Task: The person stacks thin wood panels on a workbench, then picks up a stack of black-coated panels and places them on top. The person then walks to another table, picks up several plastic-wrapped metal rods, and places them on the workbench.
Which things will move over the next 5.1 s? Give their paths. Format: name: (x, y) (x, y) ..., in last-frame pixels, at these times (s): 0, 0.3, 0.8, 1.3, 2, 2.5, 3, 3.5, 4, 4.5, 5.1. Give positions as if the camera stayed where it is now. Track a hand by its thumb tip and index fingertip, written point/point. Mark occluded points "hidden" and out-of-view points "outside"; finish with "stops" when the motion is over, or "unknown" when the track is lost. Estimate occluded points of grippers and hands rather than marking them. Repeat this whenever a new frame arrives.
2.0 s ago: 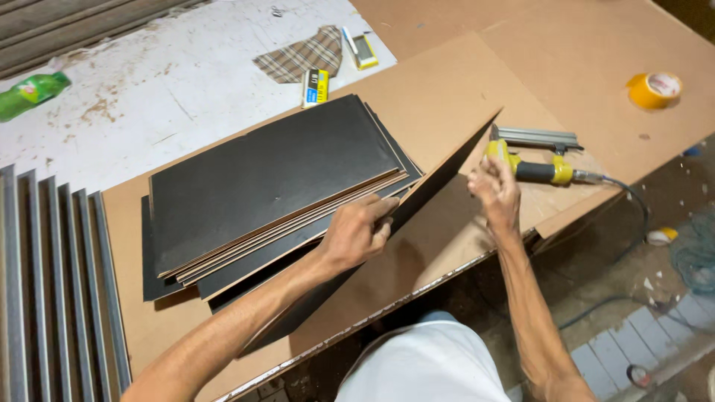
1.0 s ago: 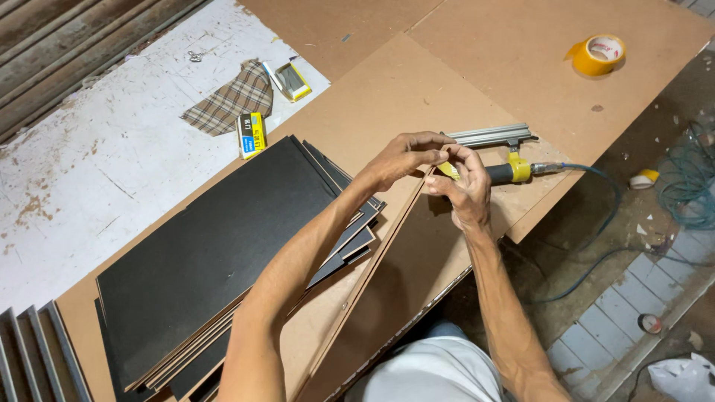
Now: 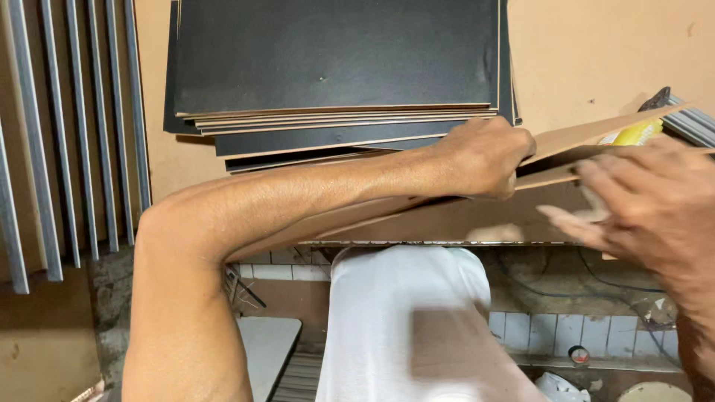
black-coated thin wood panel: (413, 218) (399, 216) (447, 216) (466, 219) (337, 232) (425, 218) (398, 209) (385, 197) (389, 201) (385, 179) (365, 183)
black-coated thin wood panel: (547, 145) (505, 145) (488, 151) (469, 164) (459, 173) (440, 173) (384, 192) (353, 187) (341, 201) (361, 170) (343, 180)
left hand: (498, 181)/(513, 164) (466, 169)/(480, 143) (459, 169)/(459, 156) (444, 195)/(454, 176) (439, 214)/(443, 194) (417, 209)/(420, 189) (270, 239)/(252, 227) (304, 231)/(287, 223) (315, 236)/(298, 232) (246, 212)/(243, 202) (203, 195)/(203, 205)
right hand: (556, 205)/(583, 175) (472, 185)/(502, 190) (483, 200)/(490, 207) (463, 231)/(464, 220) (462, 222)/(465, 220) (463, 210)/(474, 216) (466, 198)/(469, 186) (459, 190)/(477, 170) (448, 182)/(476, 173) (449, 151)/(463, 139) (455, 145)/(479, 127)

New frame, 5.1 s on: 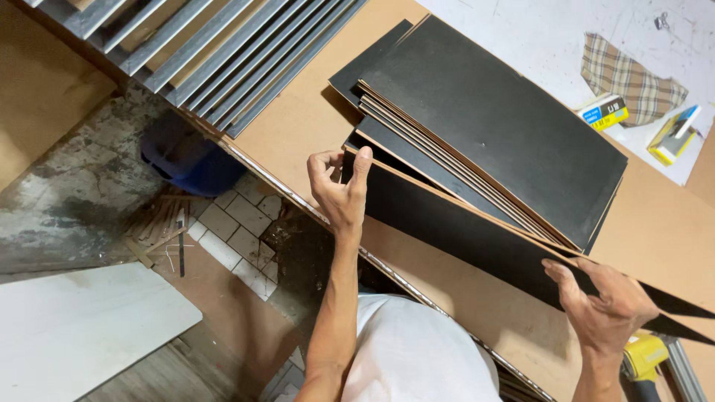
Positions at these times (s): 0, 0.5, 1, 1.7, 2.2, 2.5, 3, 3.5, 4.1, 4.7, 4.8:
black-coated thin wood panel: (480, 240) (472, 249) (469, 292) (450, 307) (440, 316) (441, 315) (454, 304) (464, 305) (464, 289) (567, 117) (550, 129)
black-coated thin wood panel: (503, 226) (509, 216) (523, 208) (496, 211) (501, 214) (504, 215) (510, 218) (527, 250) (504, 262) (410, 88) (399, 52)
left hand: (363, 154)/(343, 160) (348, 167)/(349, 167) (441, 281)/(432, 253) (413, 300)/(418, 307) (399, 319)/(403, 325) (403, 317)/(404, 320) (408, 295)/(414, 297) (412, 291)/(419, 285) (382, 290)/(378, 265) (320, 184)/(316, 177) (325, 175)/(319, 165)
right hand: (549, 263)/(575, 264) (536, 261)/(554, 254) (512, 351)/(515, 319) (515, 202)/(536, 170) unknown

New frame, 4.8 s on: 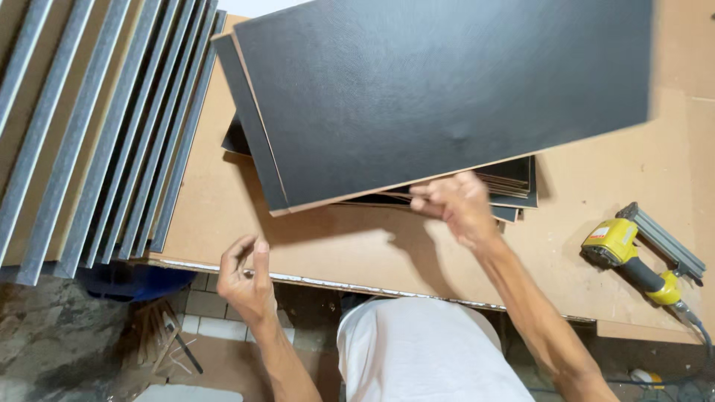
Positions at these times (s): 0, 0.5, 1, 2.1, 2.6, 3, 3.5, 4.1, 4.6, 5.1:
black-coated thin wood panel: (441, 89) (414, 123) (409, 131) (415, 144) (423, 130) (443, 55) (463, 5) (463, 1) (463, 1) hidden
black-coated thin wood panel: (251, 123) (274, 111) (275, 82) hidden hidden hidden hidden hidden hidden hidden
stack of black-coated panels: (402, 194) (402, 194) (402, 194) (402, 194) (409, 135) (434, 64) (455, 19) (449, 30) stops
yellow pneumatic nail gun: (637, 255) (637, 255) (637, 255) (637, 255) (637, 255) (637, 255) (637, 255) (637, 255) (607, 213) (595, 172)
left hand: (261, 244)/(251, 237) (273, 156)/(247, 145) (264, 136)/(228, 129) (258, 211)/(248, 218) (313, 172)/(302, 181) (339, 89)/(325, 107) (363, 26)/(355, 40) (352, 207)/(357, 206) (440, 277)/(443, 274) (474, 310)/(469, 310)
right hand: (442, 192)/(444, 177) (559, 164)/(572, 153) (533, 192)/(533, 178) (514, 257)/(509, 256) (484, 217)/(485, 216) (496, 137)/(497, 137) (515, 58)/(517, 57) (578, 286)/(598, 273) (608, 230)/(637, 211) (517, 374)/(530, 371)

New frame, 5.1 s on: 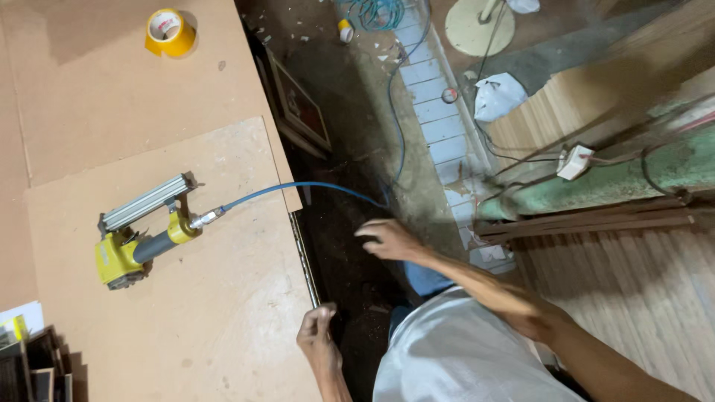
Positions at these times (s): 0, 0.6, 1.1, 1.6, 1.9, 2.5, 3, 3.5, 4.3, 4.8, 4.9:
left hand: (324, 307)/(328, 307) (390, 188)/(391, 189) (369, 126)/(370, 125) outside/(309, 3) outside outside outside outside outside outside outside
right hand: (362, 246)/(354, 232) (457, 196)/(450, 189) (405, 111)/(398, 112) (371, 5)/(367, 5) outside outside outside outside outside outside outside

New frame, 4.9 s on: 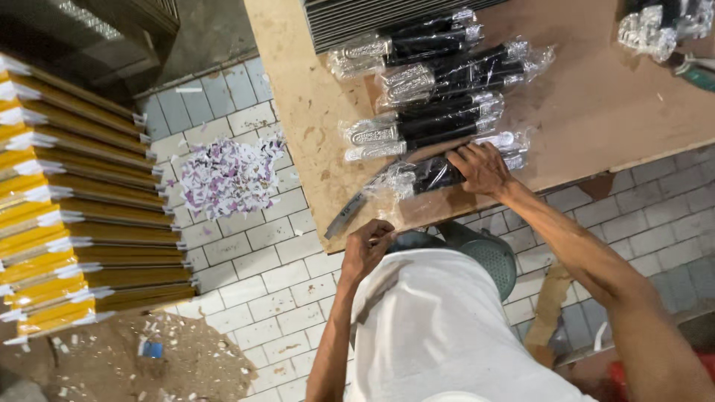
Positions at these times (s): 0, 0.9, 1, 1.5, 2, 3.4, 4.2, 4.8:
bunch of plastic-wrapped metal rods: (436, 145) (421, 150) (419, 152) (425, 163) (368, 160) (395, 178) (416, 168) (401, 86)
left hand: (394, 235)/(391, 229) (431, 166)/(402, 158) (430, 160)/(407, 155) (407, 169)/(412, 158) (383, 158)/(377, 146) (362, 183)/(380, 163) (377, 175)/(389, 158) (393, 110)/(384, 100)
right hand: (461, 175)/(448, 150) (429, 152)/(404, 108) (421, 151)/(400, 109) (447, 156)/(416, 112) (521, 124)/(496, 119) (444, 109)/(433, 51) (447, 178)/(415, 145) (398, 65)/(377, 31)

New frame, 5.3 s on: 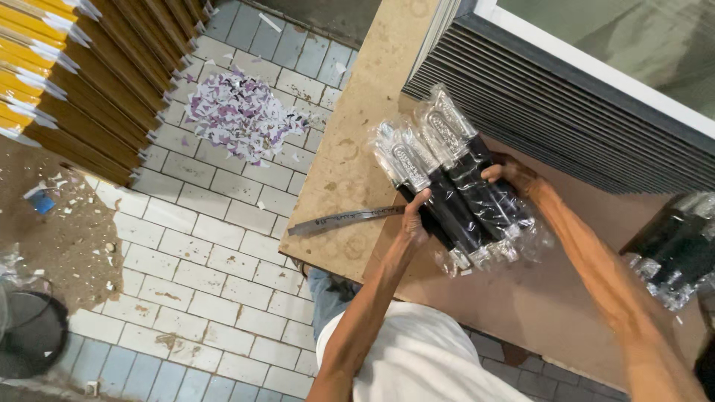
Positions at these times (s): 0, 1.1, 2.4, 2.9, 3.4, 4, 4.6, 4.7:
bunch of plastic-wrapped metal rods: (458, 188) (160, 225) outside outside outside outside outside outside
left hand: (429, 192)/(441, 182) (68, 255)/(108, 236) outside outside outside outside outside outside
right hand: (490, 174)/(479, 161) (200, 182)/(207, 188) outside outside outside outside outside outside

